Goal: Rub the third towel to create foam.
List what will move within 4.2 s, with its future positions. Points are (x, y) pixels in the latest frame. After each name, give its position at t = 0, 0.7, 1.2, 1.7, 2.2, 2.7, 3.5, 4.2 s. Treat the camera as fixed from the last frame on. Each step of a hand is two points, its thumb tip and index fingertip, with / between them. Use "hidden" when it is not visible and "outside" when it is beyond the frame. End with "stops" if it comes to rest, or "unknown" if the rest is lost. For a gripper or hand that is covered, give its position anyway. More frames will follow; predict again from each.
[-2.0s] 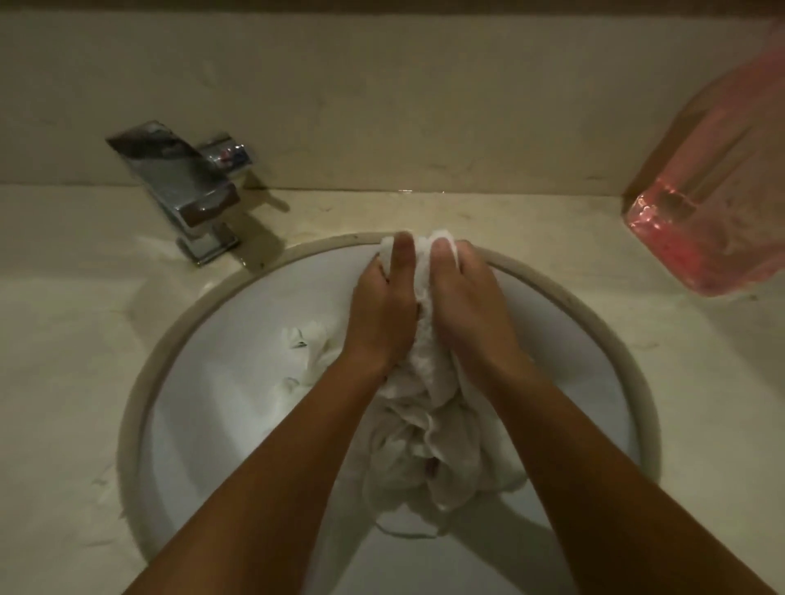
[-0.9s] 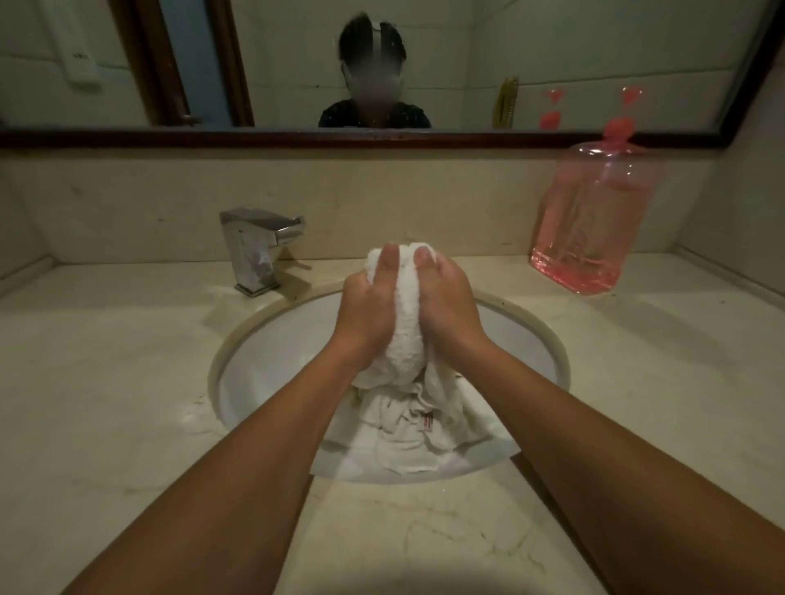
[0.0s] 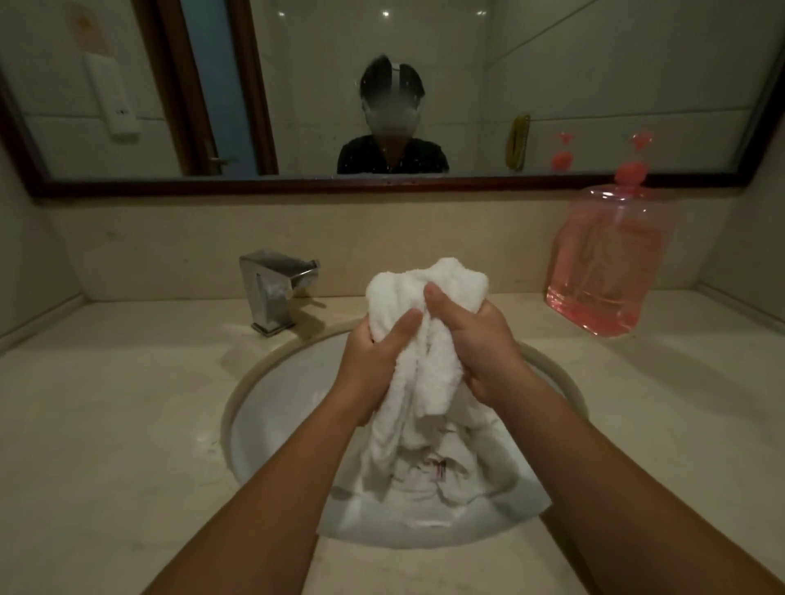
white towel with purple flower: (423, 356) (411, 372) (419, 386) (407, 400) (421, 371) (426, 380) (426, 388) (417, 379)
left hand: (423, 301)/(418, 311) (398, 293)/(388, 294) (399, 294)/(425, 322) (393, 301)/(413, 321) (363, 285)/(406, 310) (374, 297)/(382, 320) (405, 299)/(421, 318) (342, 289)/(399, 321)
right hand: (426, 284)/(424, 290) (421, 299)/(406, 304) (441, 297)/(421, 301) (424, 316)/(401, 316) (427, 338)/(432, 324) (457, 334)/(464, 320) (444, 307)/(436, 309) (438, 308)/(421, 323)

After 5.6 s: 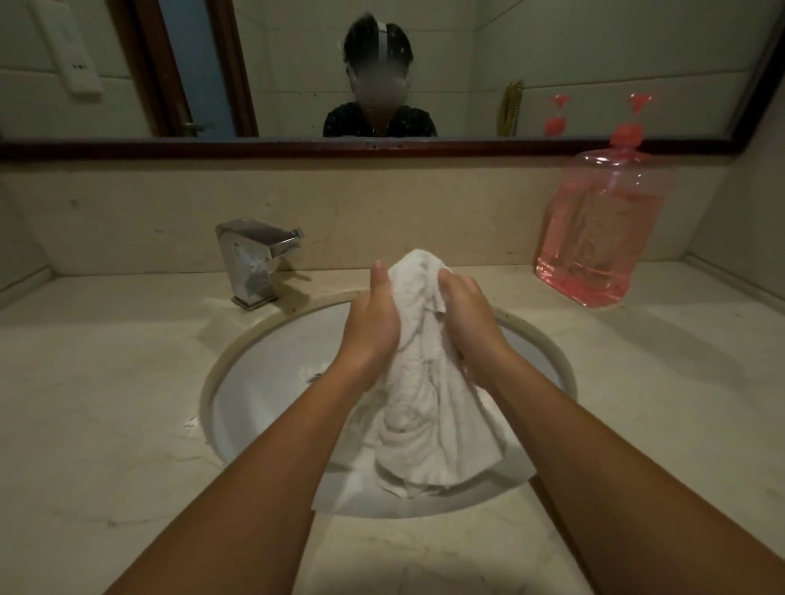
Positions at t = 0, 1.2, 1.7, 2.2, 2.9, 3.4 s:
white towel with purple flower: (423, 374) (426, 371) (404, 394) (424, 396) (415, 356) (412, 369)
left hand: (374, 257)/(411, 286) (401, 272)/(441, 335) (370, 252)/(390, 285) (406, 264)/(435, 290) (353, 258)/(414, 279) (353, 248)/(368, 283)
right hand: (440, 269)/(438, 271) (489, 239)/(434, 268) (414, 263)/(418, 281) (450, 262)/(433, 278) (411, 271)/(407, 261) (458, 249)/(455, 269)

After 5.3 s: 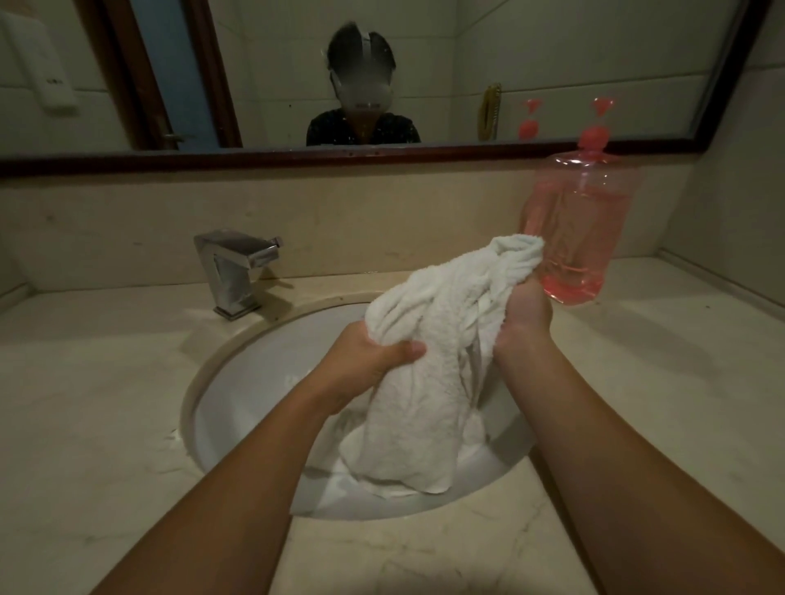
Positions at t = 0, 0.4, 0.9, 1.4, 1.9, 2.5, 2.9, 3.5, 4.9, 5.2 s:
white towel with purple flower: (435, 350) (397, 352) (396, 373) (397, 387) (395, 367) (390, 362) (390, 385) (371, 384) (410, 379) (397, 380)
left hand: (424, 348)/(415, 324) (356, 279)/(347, 281) (374, 282)/(392, 309) (385, 276)/(387, 290) (340, 264)/(387, 292) (325, 279)/(331, 295) (372, 276)/(391, 302) (338, 274)/(373, 297) (355, 272)/(392, 297) (309, 249)/(333, 298)
right hand: (519, 266)/(504, 269) (470, 242)/(455, 250) (422, 274)/(433, 268) (416, 264)/(405, 273) (395, 299)/(429, 281) (438, 292)/(441, 287) (402, 275)/(401, 281) (399, 275)/(385, 281) (422, 274)/(401, 298) (425, 281)/(416, 293)

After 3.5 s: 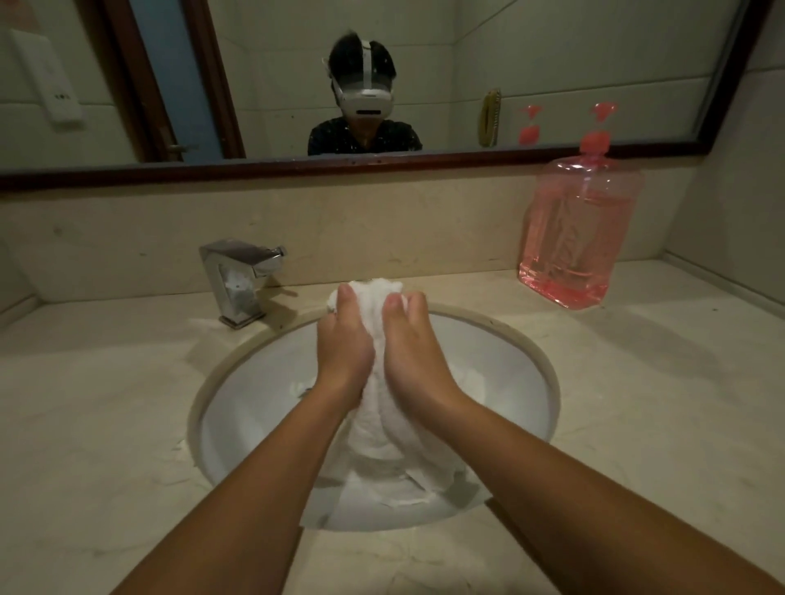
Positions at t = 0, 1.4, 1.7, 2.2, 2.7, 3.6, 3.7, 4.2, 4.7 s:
white towel with purple flower: (377, 393) (416, 387) (402, 388) (398, 408) (382, 414) (403, 382) (415, 362) (405, 391) (417, 382)
left hand: (342, 283)/(377, 306) (359, 282)/(396, 305) (313, 259)/(337, 307) (360, 278)/(391, 316) (345, 284)/(380, 314) (305, 269)/(374, 299) (338, 293)/(410, 309) (277, 269)/(368, 281) (326, 274)/(391, 287)
right hand: (403, 284)/(389, 290) (426, 282)/(405, 307) (429, 289)/(420, 301) (410, 284)/(402, 292) (385, 299)/(383, 307) (405, 261)/(360, 300) (448, 225)/(388, 256) (425, 349)/(409, 304) (449, 316)/(449, 282)

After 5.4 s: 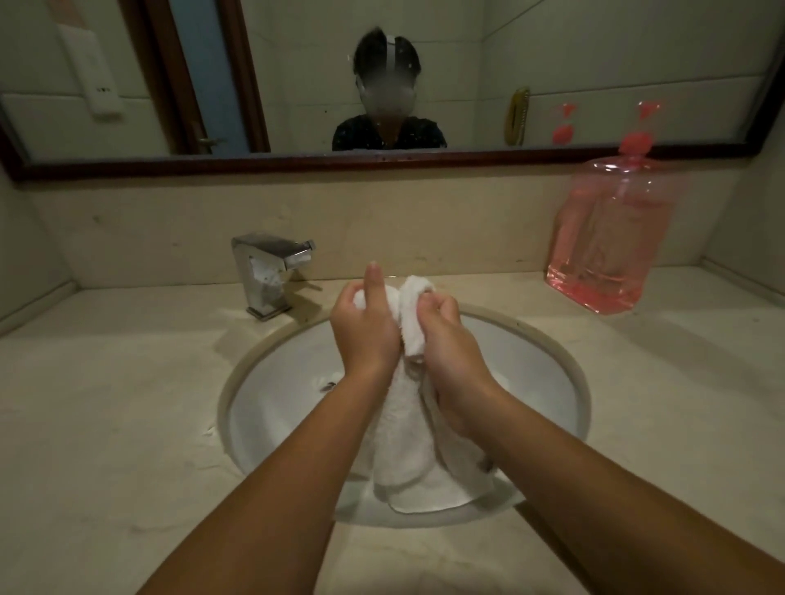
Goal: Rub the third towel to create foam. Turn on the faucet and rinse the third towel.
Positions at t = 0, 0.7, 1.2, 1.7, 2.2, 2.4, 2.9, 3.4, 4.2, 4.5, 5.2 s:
white towel with purple flower: (408, 405) (403, 390) (328, 403) (324, 401) (325, 400) (331, 399) (343, 387) (333, 393) (336, 390) (340, 393) (350, 395)
left hand: (369, 261)/(383, 288) (360, 255)/(365, 287) (224, 288)/(263, 307) (235, 284)/(278, 294) (238, 277)/(273, 282) (248, 278)/(293, 298) (269, 272)/(293, 310) (272, 262)/(303, 292) (256, 271)/(279, 288) (271, 284)/(282, 286) (274, 286)/(311, 308)
right hand: (430, 293)/(414, 290) (434, 272)/(410, 286) (345, 265)/(340, 287) (305, 238)/(300, 245) (327, 242)/(321, 262) (318, 283)/(304, 322) (342, 275)/(355, 281) (319, 307)/(314, 319) (314, 319)/(327, 309) (325, 313)/(324, 309) (349, 290)/(356, 290)

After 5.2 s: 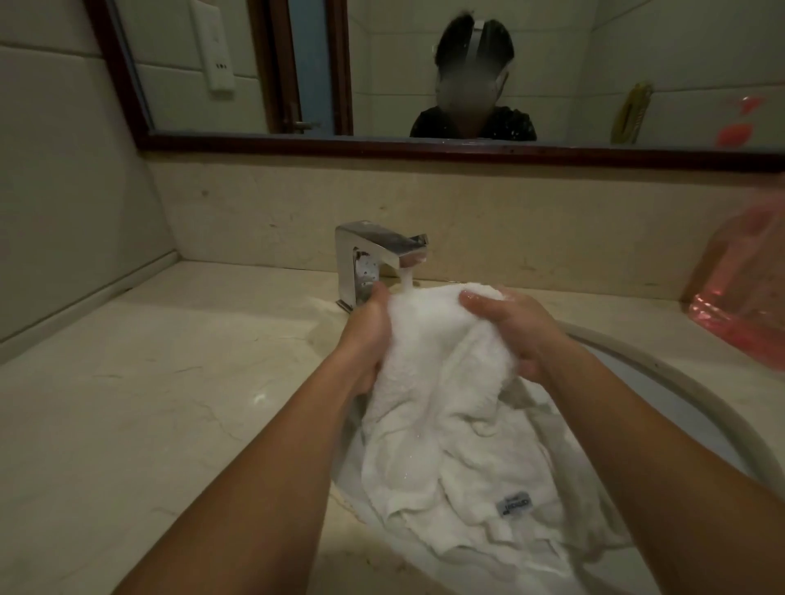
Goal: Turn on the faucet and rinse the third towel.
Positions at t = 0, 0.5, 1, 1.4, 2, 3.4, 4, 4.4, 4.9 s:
white towel with purple flower: (444, 415) (429, 412) (422, 410) (428, 415) (436, 409) (438, 412) (430, 423) (432, 415) (456, 404)
left hand: (376, 282)/(409, 310) (376, 260)/(402, 294) (340, 249)/(376, 281) (374, 277)/(382, 299) (361, 272)/(372, 284) (380, 271)/(404, 298) (357, 276)/(369, 303) (384, 271)/(401, 296) (421, 285)/(420, 328)
right hand: (458, 297)/(460, 297) (431, 300)/(428, 311) (405, 297)/(407, 301) (414, 309)/(419, 319) (442, 285)/(427, 300) (460, 285)/(447, 293) (433, 286)/(426, 328) (442, 303)/(447, 310) (510, 269)/(518, 267)

